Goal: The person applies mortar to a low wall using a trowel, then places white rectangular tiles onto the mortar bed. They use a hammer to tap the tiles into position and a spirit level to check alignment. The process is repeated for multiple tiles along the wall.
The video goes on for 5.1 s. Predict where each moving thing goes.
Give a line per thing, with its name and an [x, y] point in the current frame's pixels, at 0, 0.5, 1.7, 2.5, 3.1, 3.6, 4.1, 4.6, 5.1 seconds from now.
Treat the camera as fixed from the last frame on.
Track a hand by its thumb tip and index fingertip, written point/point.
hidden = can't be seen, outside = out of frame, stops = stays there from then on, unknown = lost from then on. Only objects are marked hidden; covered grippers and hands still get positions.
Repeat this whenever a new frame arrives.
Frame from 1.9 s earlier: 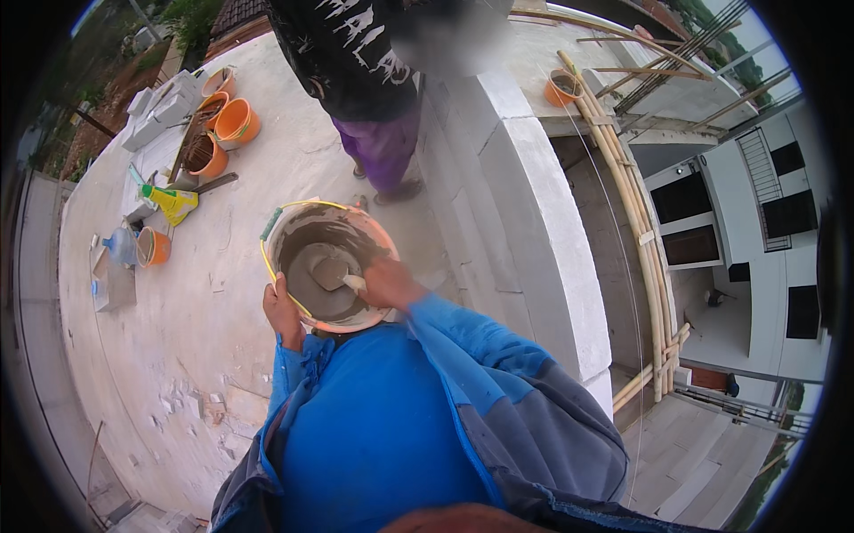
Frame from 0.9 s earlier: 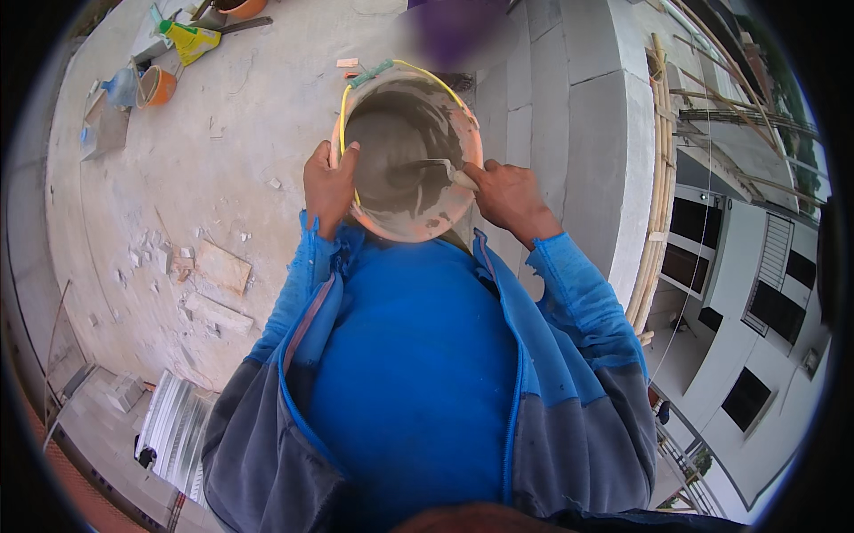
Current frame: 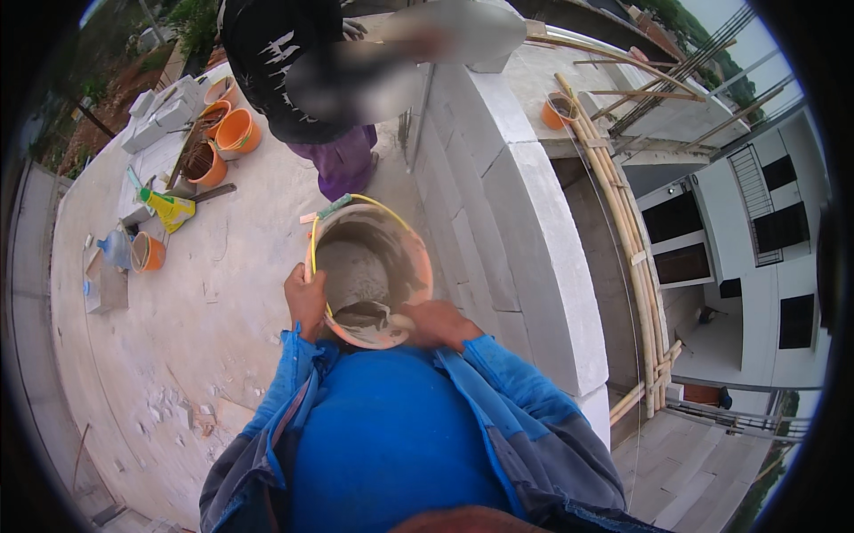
orange mortar bucket with yellow handle: [370, 273] [345, 233] [317, 135] [319, 131] [328, 135] [327, 161] [329, 187] [347, 185] [367, 166]
trowel with wooden handle: [380, 317] [353, 270] [338, 138] [340, 137] [354, 144] [348, 178] [353, 204] [373, 204] [385, 190]
white rectangular concrete block: [491, 35] [491, 35] [481, 28] [491, 38] [519, 46] [558, 158] [558, 180] [555, 181] [567, 182]
left hand: [322, 274]/[320, 277] [301, 233]/[302, 233] [279, 143]/[281, 142] [285, 134]/[287, 134] [290, 137]/[291, 138] [289, 158]/[290, 157] [288, 183]/[288, 182] [302, 181]/[302, 179] [322, 155]/[325, 150]
right hand: [410, 334]/[402, 315] [384, 280]/[395, 271] [484, 7]/outside [478, 12]/outside outside [578, 148]/[592, 104] [586, 191]/[600, 137] [577, 168]/[602, 142] [453, 191]/[458, 160]

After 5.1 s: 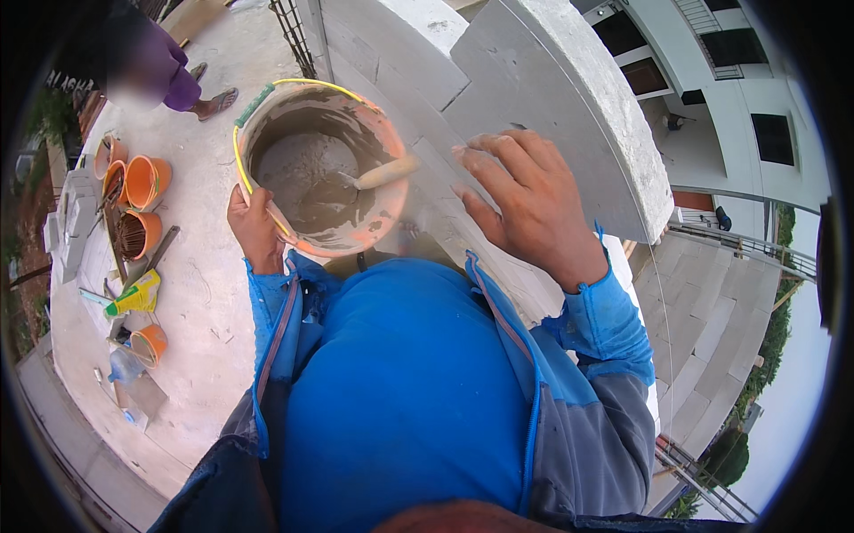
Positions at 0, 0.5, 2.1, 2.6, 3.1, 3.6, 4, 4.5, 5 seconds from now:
orange mortar bucket with yellow handle: [322, 168] [266, 139] [257, 76] [239, 52] [230, 46] [214, 61] [221, 61] [232, 52] [226, 38]
trowel with wooden handle: [358, 184] [297, 161] outside [383, 1] outside outside outside [266, 11] [228, 45]
left hand: [264, 189]/[264, 180] [219, 146]/[220, 140] [209, 74]/[208, 70] [202, 45]/[202, 43] [197, 40]/[198, 40] [183, 55]/[185, 54] [187, 56]/[189, 54] [201, 49]/[203, 47] [200, 37]/[200, 36]
right hand: [469, 192]/[464, 155] [352, 184]/[341, 164] [417, 18]/[424, 1] [396, 63]/[408, 34] [303, 42]/[326, 38] outside outside/[318, 2] [271, 31]/[267, 35] [232, 78]/[250, 66]

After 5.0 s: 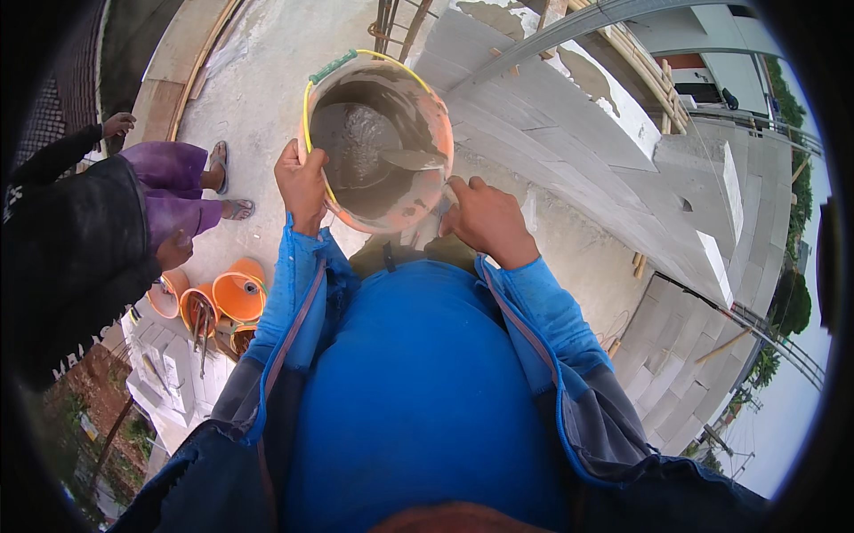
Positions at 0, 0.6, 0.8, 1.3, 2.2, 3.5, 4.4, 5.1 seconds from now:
orange mortar bucket with yellow handle: [376, 143] [373, 139] [363, 136] [357, 163] [523, 219] [682, 246] hidden hidden
trowel with wooden handle: [435, 171] [418, 182] [512, 73] [450, 154] [529, 225] [683, 253] hidden hidden
white rectangular concrete block: [695, 191] [695, 191] [695, 191] [695, 191] [695, 191] [684, 165] [688, 159] [617, 18]
left hand: [320, 151]/[320, 151] [313, 120]/[312, 145] [312, 133]/[309, 144] [317, 167]/[317, 166] [475, 250]/[457, 218] [687, 183]/[704, 116] [714, 168]/[707, 110] [462, 107]/[450, 103]
right hand: [461, 207]/[461, 181] [461, 197]/[429, 198] [507, 120]/[495, 103] [446, 181]/[459, 157] [526, 252]/[522, 246] [727, 213]/[739, 175] [738, 215]/[736, 164] [711, 74]/[690, 1]

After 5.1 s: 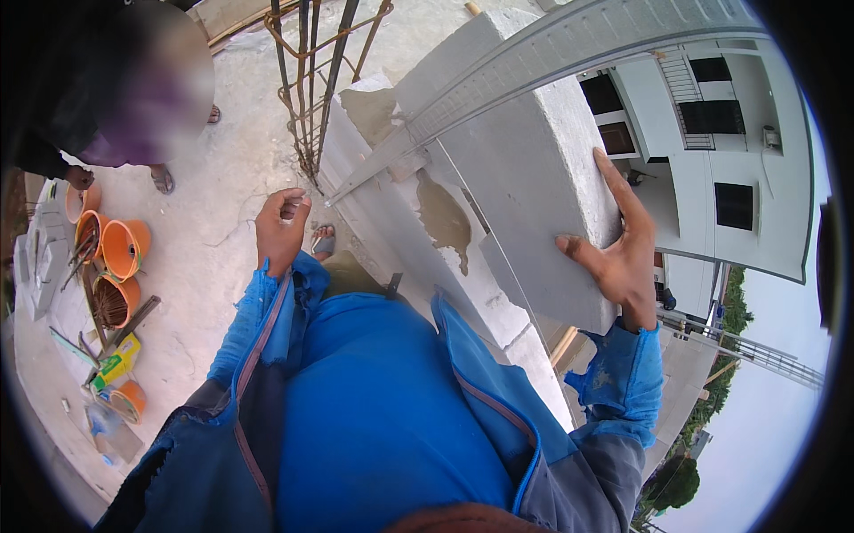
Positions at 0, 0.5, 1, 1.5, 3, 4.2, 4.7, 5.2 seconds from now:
white rectangular concrete block: [514, 173] [437, 137] [411, 121] [419, 117] [469, 196] [455, 209] hidden hidden
hammer with grey, orange and black handle: [274, 309] [274, 309] [274, 309] [274, 309] [274, 309] [274, 309] [274, 309] [305, 290]
left hand: [308, 202]/[304, 194] [283, 204]/[281, 200] [309, 180]/[307, 175] [290, 192]/[288, 189] [309, 274]/[302, 264] [293, 317]/[285, 307] [254, 343]/[248, 334] [222, 381]/[213, 363]
right hand: [571, 250]/[596, 158] [509, 211]/[535, 146] [491, 213]/[513, 121] [506, 224]/[539, 163] [463, 170]/[469, 84] [441, 169]/[451, 83] [362, 345]/[362, 323] [281, 302]/[291, 308]

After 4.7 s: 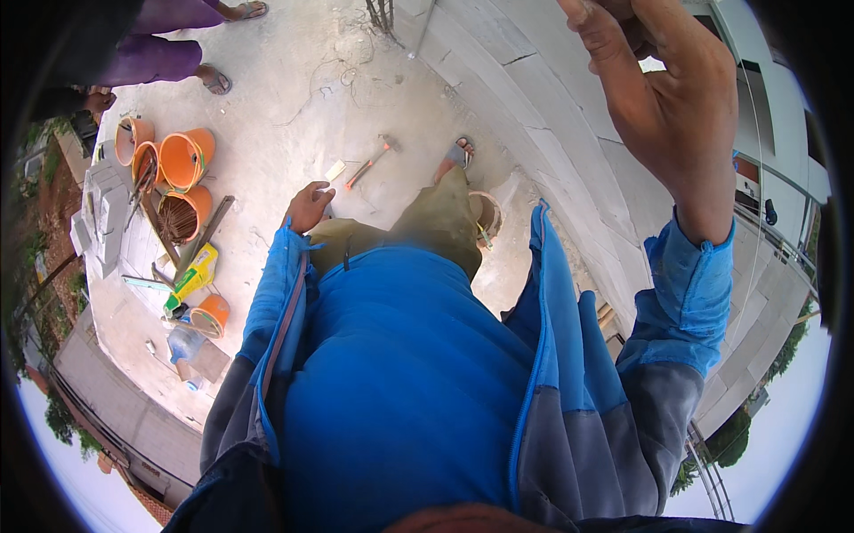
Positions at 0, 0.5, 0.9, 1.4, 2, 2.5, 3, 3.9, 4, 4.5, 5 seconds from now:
hammer with grey, orange and black handle: [371, 163] [402, 151] [375, 166] [593, 60] hidden hidden hidden [660, 93] [611, 76] [562, 84] [582, 69]
left hand: [335, 185]/[329, 178] [296, 246]/[287, 226] [294, 246]/[283, 229] unknown
right hand: [515, 65]/[514, 32] [372, 162]/[384, 170] [368, 164]/[368, 173] [648, 176]/[664, 120] unknown

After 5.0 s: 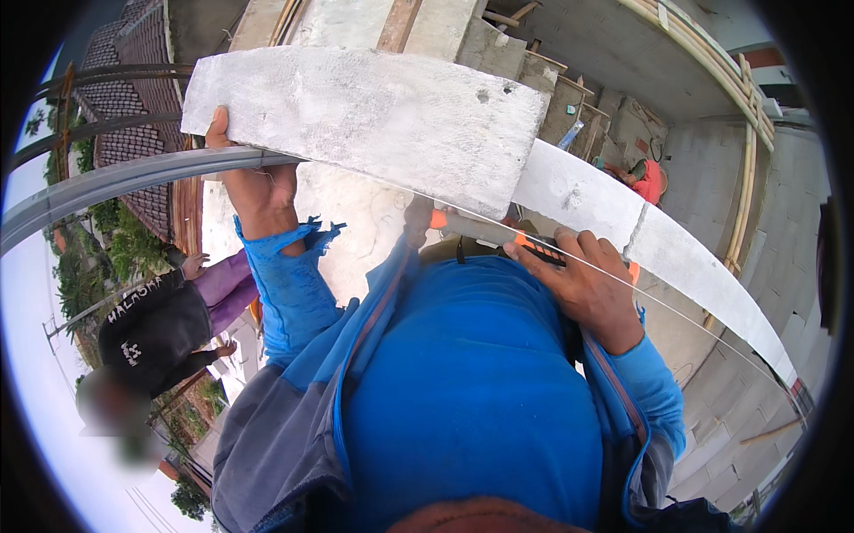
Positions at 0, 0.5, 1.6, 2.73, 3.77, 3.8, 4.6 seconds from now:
hammer with grey, orange and black handle: [494, 233] [462, 268] [452, 134] [322, 85] [440, 63] [454, 54] [430, 35]
left hand: [219, 113]/[248, 85] [221, 116]/[250, 89] [240, 108]/[269, 87] [251, 151]/[214, 142] [258, 141]/[225, 109] [256, 140]/[224, 110] [269, 126]/[224, 104]
right hand: [553, 266]/[512, 250] [545, 297]/[507, 279] [602, 271]/[550, 199] [451, 155]/[374, 100] [566, 220]/[492, 128] [583, 216]/[510, 126] [586, 118]/[524, 53]

